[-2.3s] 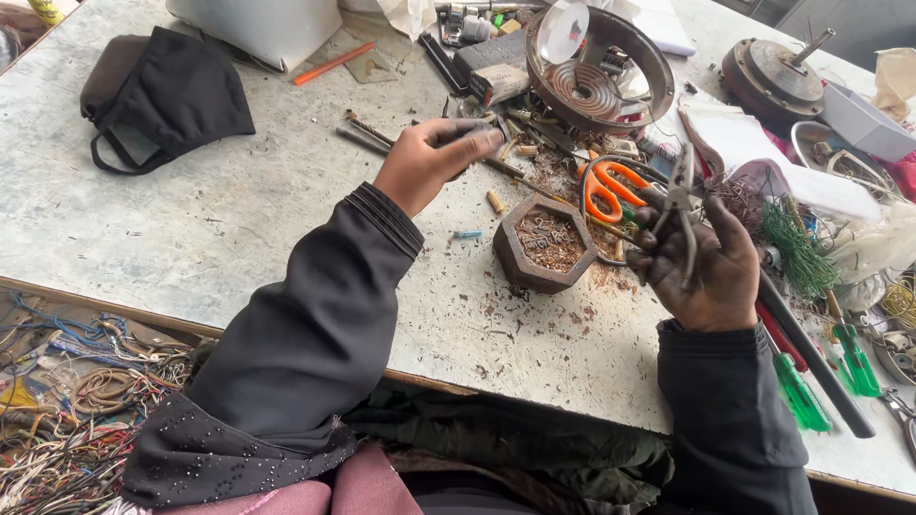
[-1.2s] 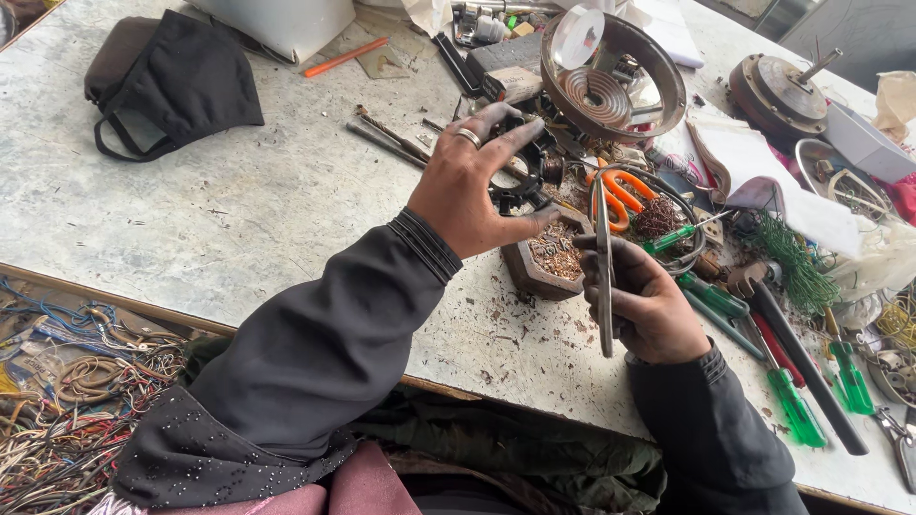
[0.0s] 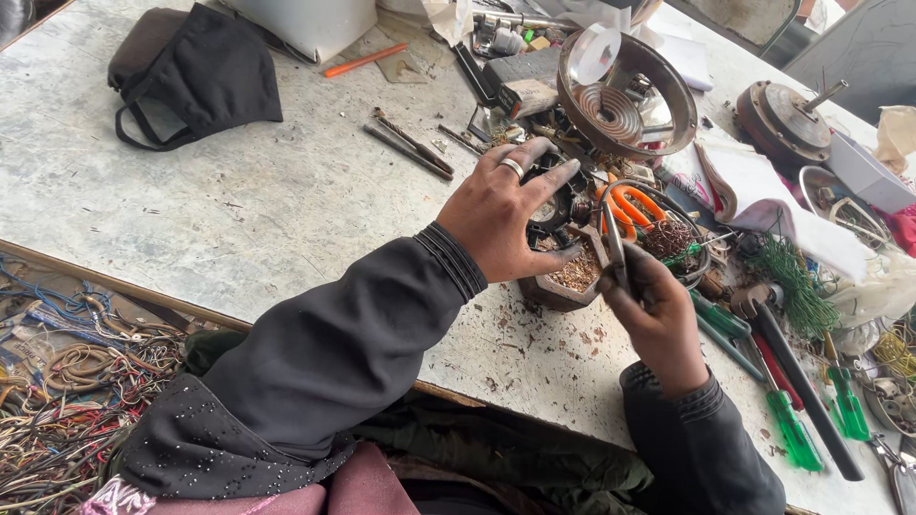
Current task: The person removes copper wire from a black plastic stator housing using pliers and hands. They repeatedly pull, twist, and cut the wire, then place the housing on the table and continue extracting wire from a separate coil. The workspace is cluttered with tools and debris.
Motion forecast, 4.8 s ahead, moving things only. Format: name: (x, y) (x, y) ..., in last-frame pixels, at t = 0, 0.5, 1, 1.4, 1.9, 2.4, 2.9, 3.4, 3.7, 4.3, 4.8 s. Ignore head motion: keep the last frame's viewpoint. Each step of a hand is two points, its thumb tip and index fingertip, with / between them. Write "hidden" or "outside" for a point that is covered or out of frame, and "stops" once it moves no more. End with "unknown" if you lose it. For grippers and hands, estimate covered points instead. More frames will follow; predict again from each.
black plastic stator housing: (545, 197) (541, 178) (508, 139) (483, 110) (455, 96) (443, 88) (424, 114) (431, 132) (444, 133) (418, 150) (418, 150)
long-nose metal pliers: (613, 246) (619, 253) (668, 255) (717, 245) (737, 228) (760, 228) (656, 306) (734, 317) stops
tangled copper wire ball: (667, 239) (667, 239) (667, 239) (667, 239) (667, 239) (667, 239) (667, 239) (779, 243) (781, 225) (711, 160) (684, 157)
left hand: (569, 260)/(571, 158) (573, 219)/(557, 145) (533, 182)/(530, 127) (511, 158)/(505, 90) (481, 132)/(470, 89) (475, 123)/(445, 67) (460, 135)/(416, 91) (464, 169)/(432, 101) (490, 152)/(452, 83) (620, 201)/(652, 129) (604, 194)/(620, 144)
right hand: (605, 282)/(614, 242) (606, 281)/(603, 266) (649, 264)/(629, 263) (684, 251)/(662, 250) (715, 237)/(689, 242) (734, 242)/(709, 244) (654, 320)/(651, 289) (752, 239)/(793, 245) (734, 229)/(782, 224) (655, 200)/(685, 153) (628, 218)/(652, 199)

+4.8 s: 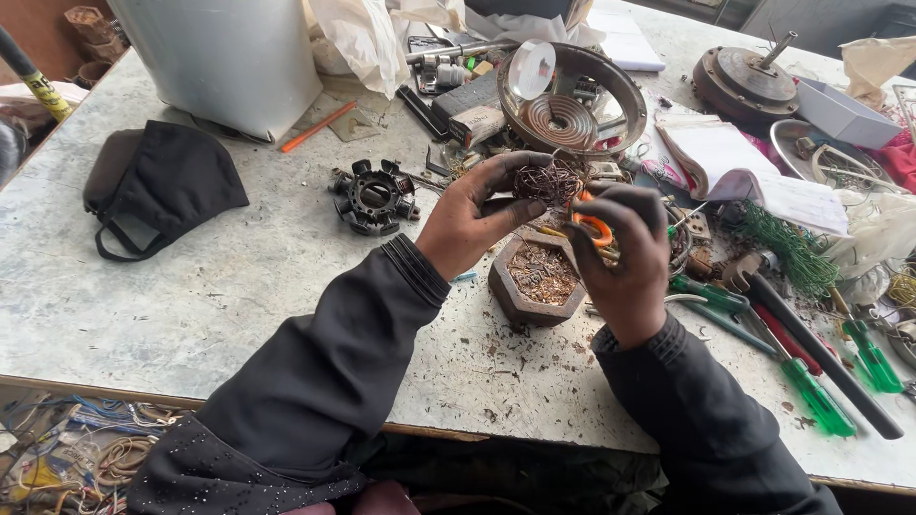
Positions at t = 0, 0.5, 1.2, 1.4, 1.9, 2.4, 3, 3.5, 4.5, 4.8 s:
tangled copper wire ball: (547, 185) (544, 189) (530, 202) (522, 190) (544, 213) (550, 203) (553, 205) (523, 178) (580, 253) (570, 258)
left hand: (538, 211)/(544, 161) (513, 196)/(525, 190) (534, 228)/(535, 179) (527, 217)/(525, 171) (535, 244)/(541, 193) (539, 235)/(545, 212) (544, 225)/(556, 226) (483, 161)/(531, 185) (542, 260)/(551, 245) (537, 285)/(544, 249)
right hand: (571, 226)/(584, 206) (558, 230)/(545, 208) (593, 212)/(606, 163) (579, 227)/(598, 181) (548, 251)/(574, 185) (561, 237)/(578, 182) (576, 226)/(569, 201) (573, 230)/(556, 200) (563, 257)/(570, 248) (559, 257)/(579, 242)

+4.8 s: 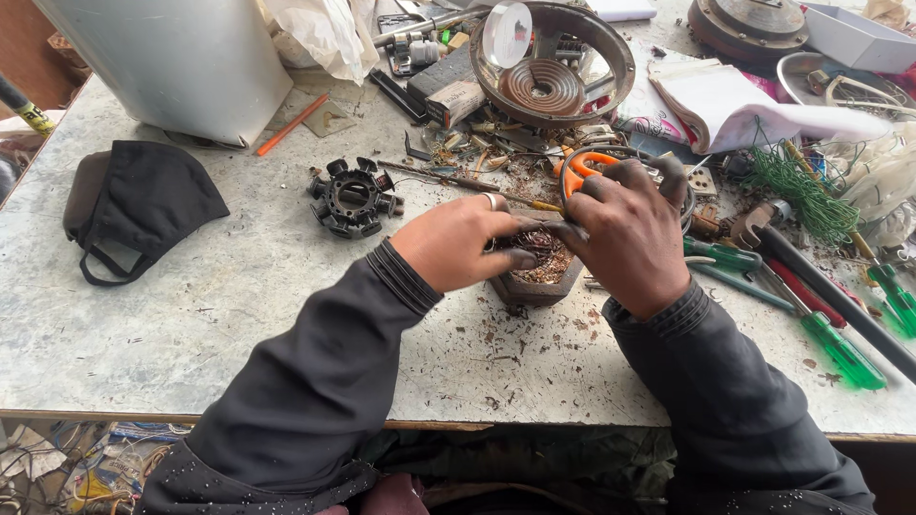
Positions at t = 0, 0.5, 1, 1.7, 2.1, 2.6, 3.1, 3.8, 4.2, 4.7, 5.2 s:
tangled copper wire ball: (532, 243) (531, 224) (521, 186) (523, 183) (523, 187) (535, 188) (500, 145) (550, 188) (544, 189) (539, 181) (534, 189)
left hand: (528, 263)/(534, 223) (522, 250)/(532, 187) (523, 200)/(509, 153) (500, 173)/(526, 182) (496, 171)/(523, 192) (531, 226)/(541, 151) (508, 183)/(496, 108) (526, 232)/(549, 170) (524, 220)/(543, 146) (534, 224)/(540, 144) (526, 244)/(536, 153)
right hand: (552, 231)/(572, 212) (556, 203)/(548, 192) (554, 227)/(550, 168) (519, 233)/(527, 178) (536, 224)/(542, 163) (573, 206)/(563, 165) (551, 210)/(539, 198) (559, 216)/(545, 194) (556, 222)/(542, 202) (550, 215)/(542, 181) (540, 223)/(543, 184)

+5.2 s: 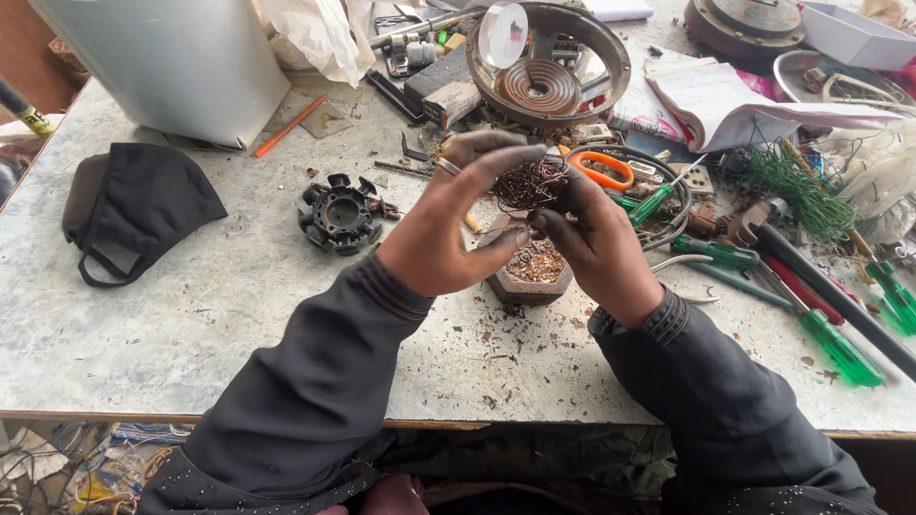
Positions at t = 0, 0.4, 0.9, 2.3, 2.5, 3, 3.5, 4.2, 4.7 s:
tangled copper wire ball: (531, 182) (520, 207) (523, 170) (522, 189) (521, 194) (504, 184) (482, 148) (513, 161) (540, 162)
left hand: (523, 237)/(532, 145) (502, 197)/(527, 176) (512, 197)/(495, 148) (502, 190)/(512, 162) (511, 225)/(508, 149) (510, 220)/(509, 156) (497, 178)/(468, 126) (478, 175)/(485, 174) (514, 204)/(495, 157)
right hand: (538, 217)/(541, 178) (536, 239)/(532, 167) (528, 239)/(559, 146) (528, 229)/(552, 154) (533, 238)/(536, 164) (513, 239)/(538, 166) (523, 222)/(536, 186) (503, 236)/(547, 157) (556, 201)/(556, 157)

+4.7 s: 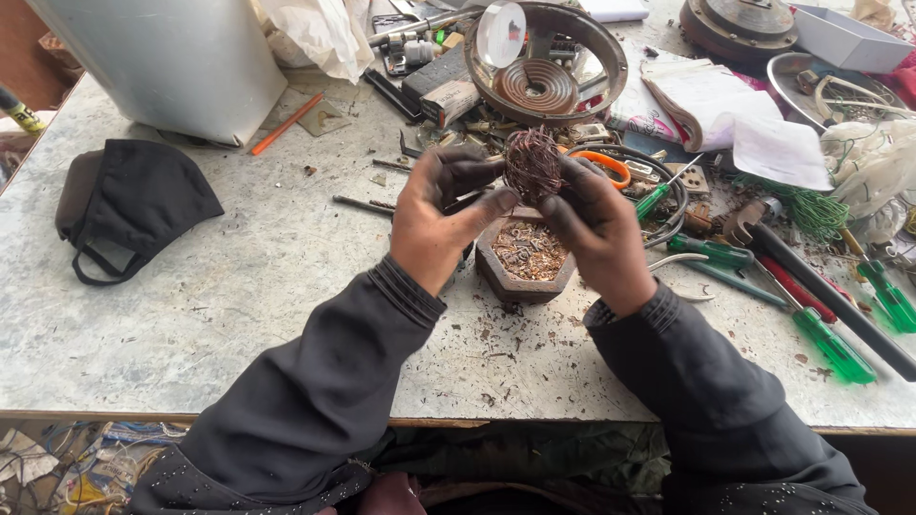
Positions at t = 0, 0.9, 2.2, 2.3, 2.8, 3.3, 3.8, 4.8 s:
black plastic stator housing: (378, 222) (378, 222) (467, 228) (460, 219) (459, 213) (472, 193) (471, 204) (464, 187)
tangled copper wire ball: (532, 163) (530, 185) (527, 186) (529, 180) (543, 173) (552, 183) (544, 213) (534, 192)
left hand: (508, 204)/(488, 158) (515, 223)/(520, 142) (496, 245)/(486, 184) (493, 254)/(469, 170) (464, 258)/(471, 162) (490, 249)/(494, 142) (487, 249)/(485, 153) (478, 208)/(459, 178)
right hand: (549, 202)/(548, 158) (534, 226)/(554, 142) (516, 212)/(516, 153) (518, 208)/(524, 147) (518, 202)/(535, 132) (524, 218)/(534, 137) (528, 243)/(526, 187) (533, 194)/(528, 167)

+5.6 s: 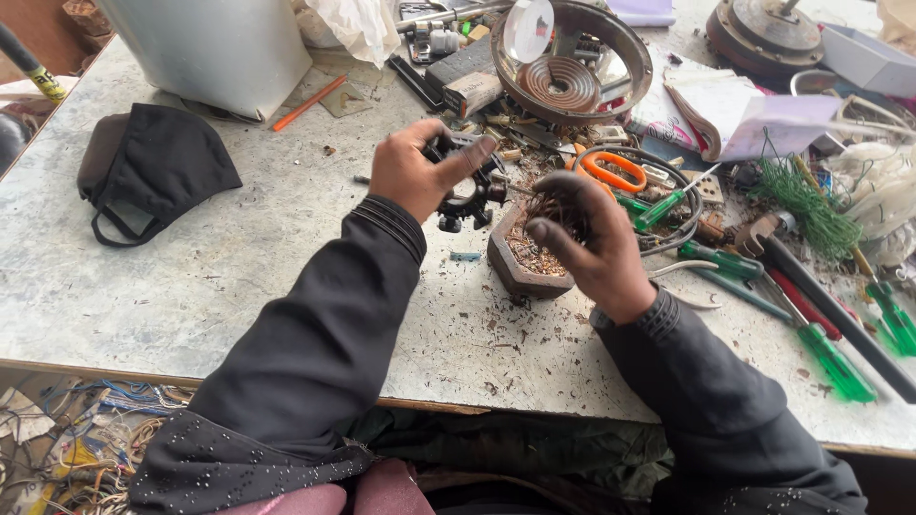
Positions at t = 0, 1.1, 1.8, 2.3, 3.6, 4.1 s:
black plastic stator housing: (464, 182) (473, 217) (463, 195) (471, 206) (473, 201) (447, 181)
tangled copper wire ball: (558, 215) (611, 210) (572, 192) (577, 186) (560, 198) (542, 234)
left hand: (495, 156)/(449, 165) (510, 180)/(488, 202) (497, 168)/(456, 174) (508, 185)/(464, 183) (511, 175)/(469, 181) (458, 126)/(445, 150)
right hand: (532, 230)/(541, 187) (657, 190)/(606, 166) (596, 174)/(575, 148) (619, 169)/(592, 153) (543, 220)/(558, 167) (539, 245)/(533, 201)

